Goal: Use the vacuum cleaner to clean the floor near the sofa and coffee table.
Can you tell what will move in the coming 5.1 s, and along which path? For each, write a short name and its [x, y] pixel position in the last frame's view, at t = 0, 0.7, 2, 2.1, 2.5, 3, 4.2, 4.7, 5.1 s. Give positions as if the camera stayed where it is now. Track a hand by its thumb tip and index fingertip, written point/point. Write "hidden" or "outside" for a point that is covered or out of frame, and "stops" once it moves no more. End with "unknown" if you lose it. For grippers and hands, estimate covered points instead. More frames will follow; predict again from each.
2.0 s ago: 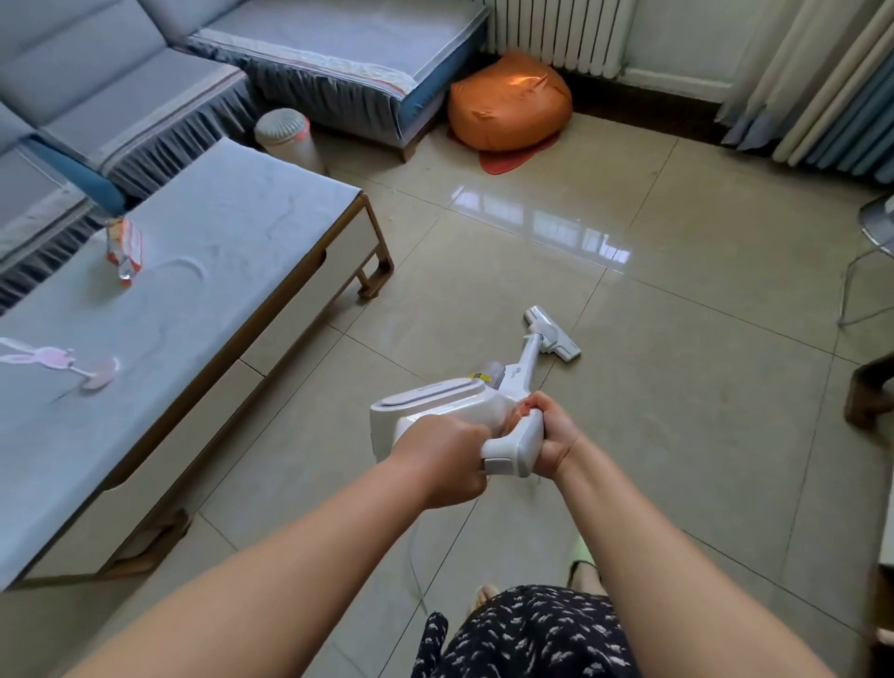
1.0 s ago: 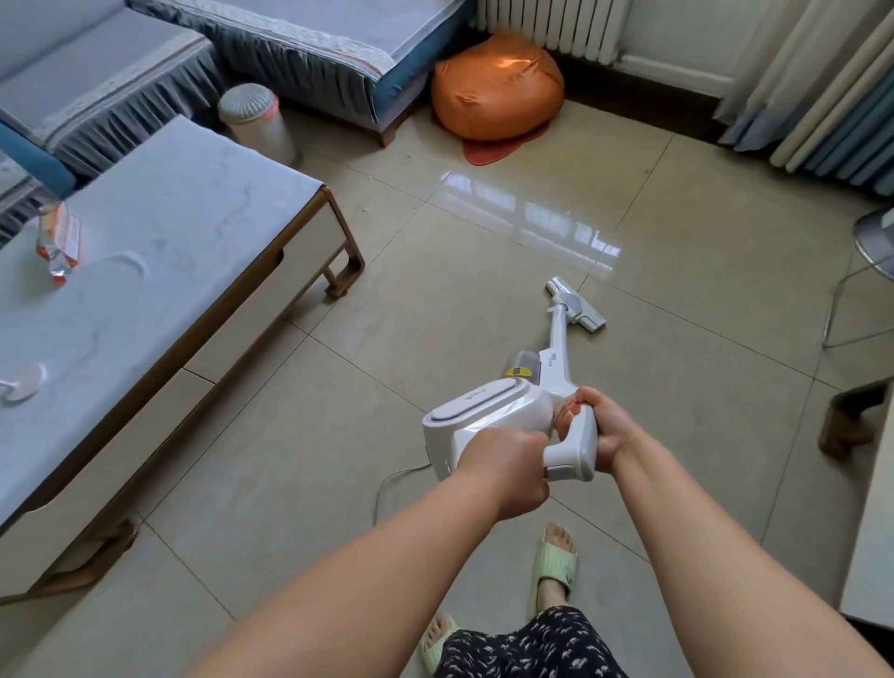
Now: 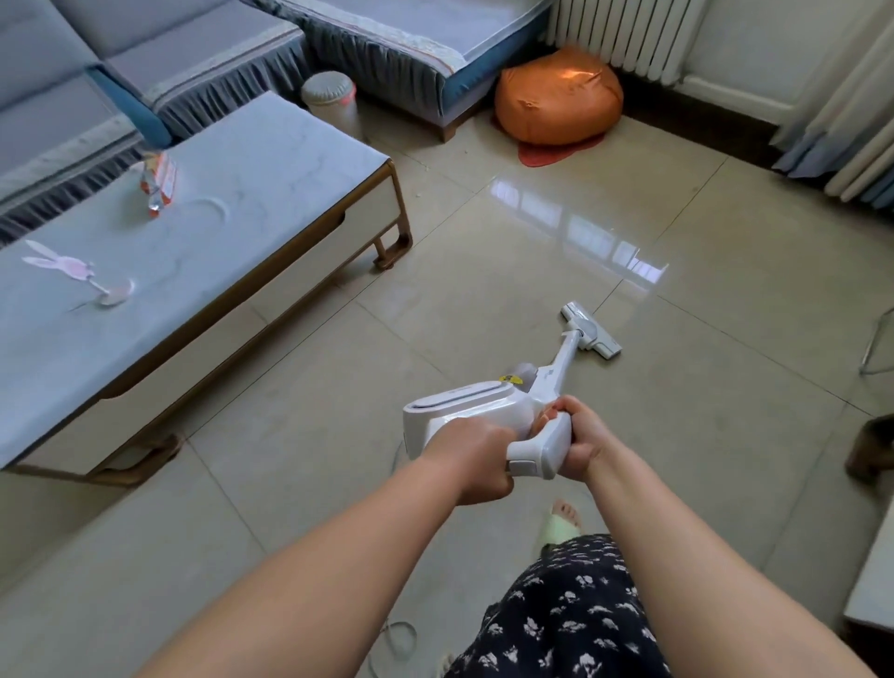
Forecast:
white corded stick vacuum cleaner: [520, 401] [438, 533] [692, 288] [699, 275] [711, 202] [735, 160] [882, 170] [859, 219] [803, 270]
left hand: [507, 463]/[513, 453] [429, 635]/[430, 614] [710, 334]/[707, 328] [715, 320]/[710, 312] [716, 233]/[714, 233] [739, 188]/[736, 190] outside [873, 260]/[872, 254] [796, 318]/[799, 315]
right hand: [542, 410]/[555, 415] [476, 537]/[490, 545] [707, 297]/[722, 297] [713, 284]/[726, 284] [723, 217]/[736, 218] [748, 175]/[759, 175] outside [875, 237]/[881, 240] [809, 294]/[820, 298]

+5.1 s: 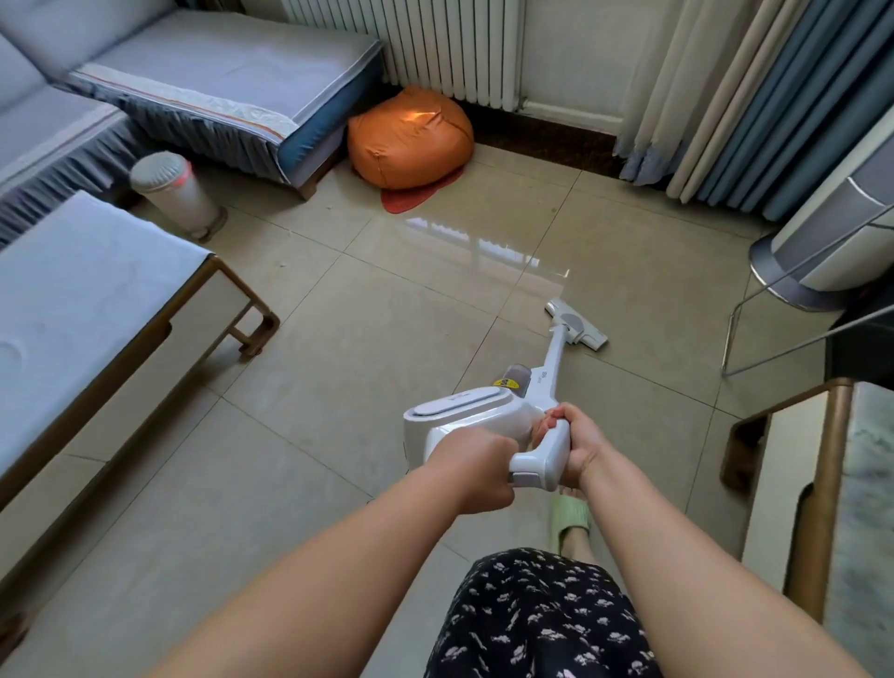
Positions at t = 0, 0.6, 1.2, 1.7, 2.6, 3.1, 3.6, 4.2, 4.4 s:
white corded stick vacuum cleaner: [520, 404] [529, 430] [495, 414] [293, 533] [303, 506] [404, 373] [416, 350] [469, 262] [510, 211]
left hand: [502, 478]/[505, 474] [527, 517]/[527, 507] [475, 481]/[482, 477] [265, 626]/[266, 621] [297, 583]/[301, 567] [409, 429]/[409, 419] [423, 400]/[423, 392] [473, 300]/[476, 296] [518, 243]/[516, 243]
right hand: [540, 420]/[552, 423] [551, 444]/[567, 449] [517, 423]/[529, 423] [324, 533]/[336, 530] [331, 491]/[345, 490] [426, 371]/[436, 370] [440, 351]/[450, 350] [487, 268]/[497, 265] [526, 222]/[537, 217]

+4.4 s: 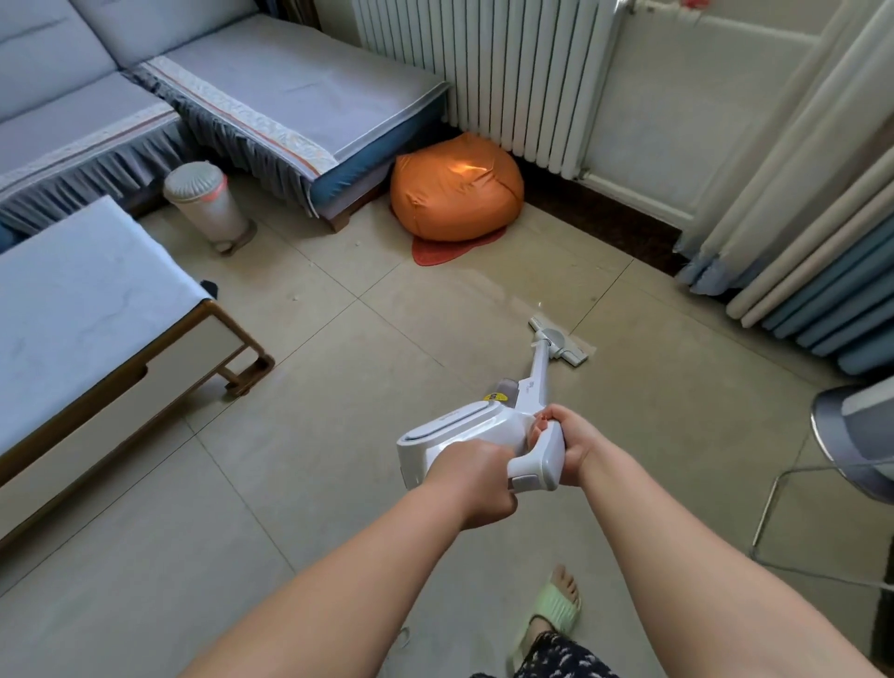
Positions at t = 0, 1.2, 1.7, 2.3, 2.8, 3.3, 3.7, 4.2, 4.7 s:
white corded stick vacuum cleaner: [510, 415] [609, 256] [662, 232] [707, 223] [626, 259] [650, 251] [696, 217] [705, 212] [638, 237]
left hand: [506, 482]/[505, 475] [604, 293]/[606, 292] [662, 266]/[660, 266] [715, 254]/[713, 251] [611, 298]/[610, 297] [651, 287]/[650, 285] [699, 245]/[697, 244] [705, 239]/[706, 236] [627, 273]/[628, 271]
right hand: [531, 424]/[545, 424] [624, 272]/[636, 270] [673, 247]/[686, 244] [717, 243]/[729, 242] [633, 276]/[646, 279] [662, 271]/[673, 269] [706, 237]/[716, 235] [715, 233]/[727, 231] [646, 261]/[661, 258]

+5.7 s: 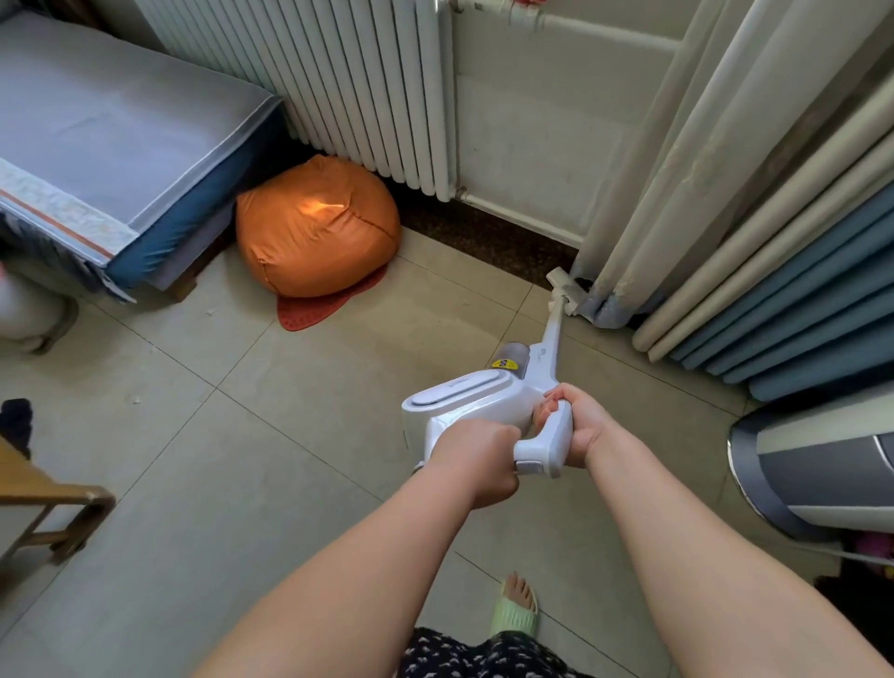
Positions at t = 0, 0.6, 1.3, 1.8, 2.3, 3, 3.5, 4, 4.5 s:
white corded stick vacuum cleaner: [518, 387] [305, 525] outside [226, 560] [344, 428] [188, 570] outside outside [239, 493]
left hand: [503, 461]/[506, 456] [265, 629]/[269, 620] outside [177, 667]/[176, 663] [310, 504]/[316, 497] outside outside outside [204, 582]/[197, 579]
right hand: [538, 402]/[550, 403] [337, 540]/[349, 540] outside [269, 555]/[278, 558] [376, 436]/[388, 434] [230, 564]/[237, 561] outside outside [276, 485]/[281, 482]

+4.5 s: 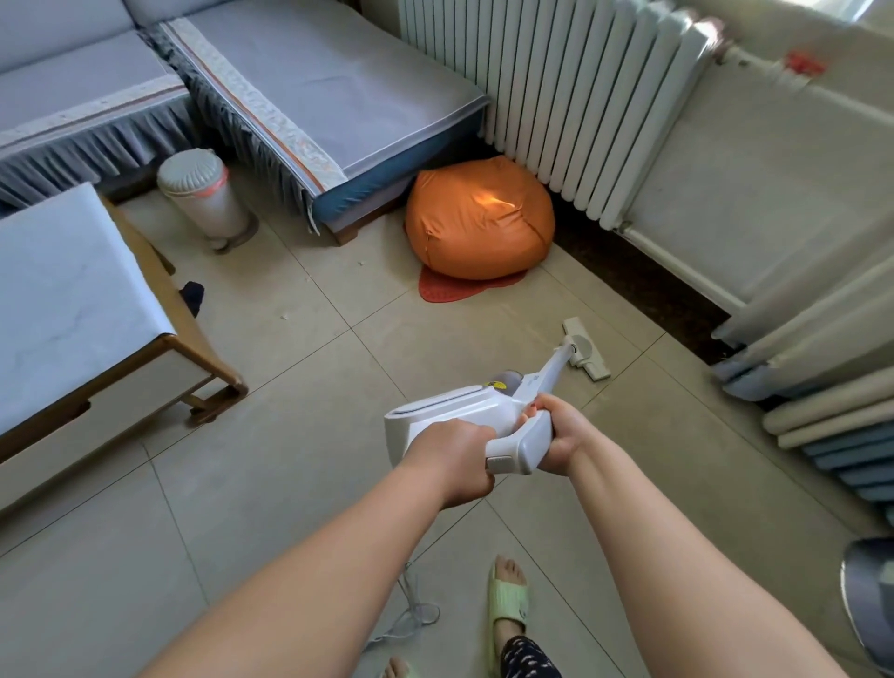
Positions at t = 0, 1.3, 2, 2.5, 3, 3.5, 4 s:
white corded stick vacuum cleaner: [508, 403] [235, 569] [386, 480] [514, 368] [468, 376] [253, 502] [51, 632]
left hand: [485, 459]/[485, 454] [177, 666]/[170, 664] [356, 560]/[356, 551] [493, 416]/[495, 409] [442, 431]/[442, 423] [204, 582]/[201, 579] outside
right hand: [519, 411]/[528, 409] [264, 562]/[269, 562] [409, 487]/[422, 488] [530, 373]/[537, 374] [483, 388]/[492, 387] [283, 498]/[286, 499] [85, 623]/[80, 625]

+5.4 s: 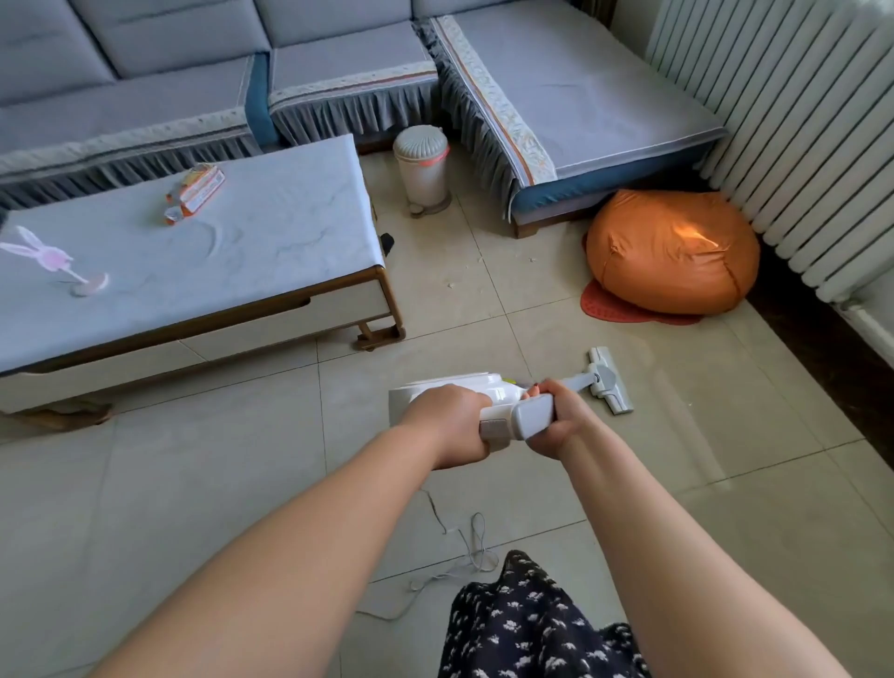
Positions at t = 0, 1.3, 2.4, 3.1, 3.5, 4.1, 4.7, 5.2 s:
white corded stick vacuum cleaner: [503, 396] [467, 326] [511, 252] [487, 206] [497, 216] [533, 236] [485, 187] [475, 190]
left hand: [495, 433]/[484, 428] [487, 361]/[482, 355] [532, 276]/[529, 268] [496, 227]/[501, 219] [508, 247]/[514, 235] [543, 271]/[546, 271] [483, 211]/[489, 211] [475, 215]/[479, 216]
right hand: [524, 388]/[529, 385] [478, 315]/[484, 311] [530, 259]/[534, 252] [504, 210]/[505, 213] [512, 226]/[515, 223] [554, 254]/[561, 252] [506, 212]/[509, 213] [493, 201]/[495, 199]

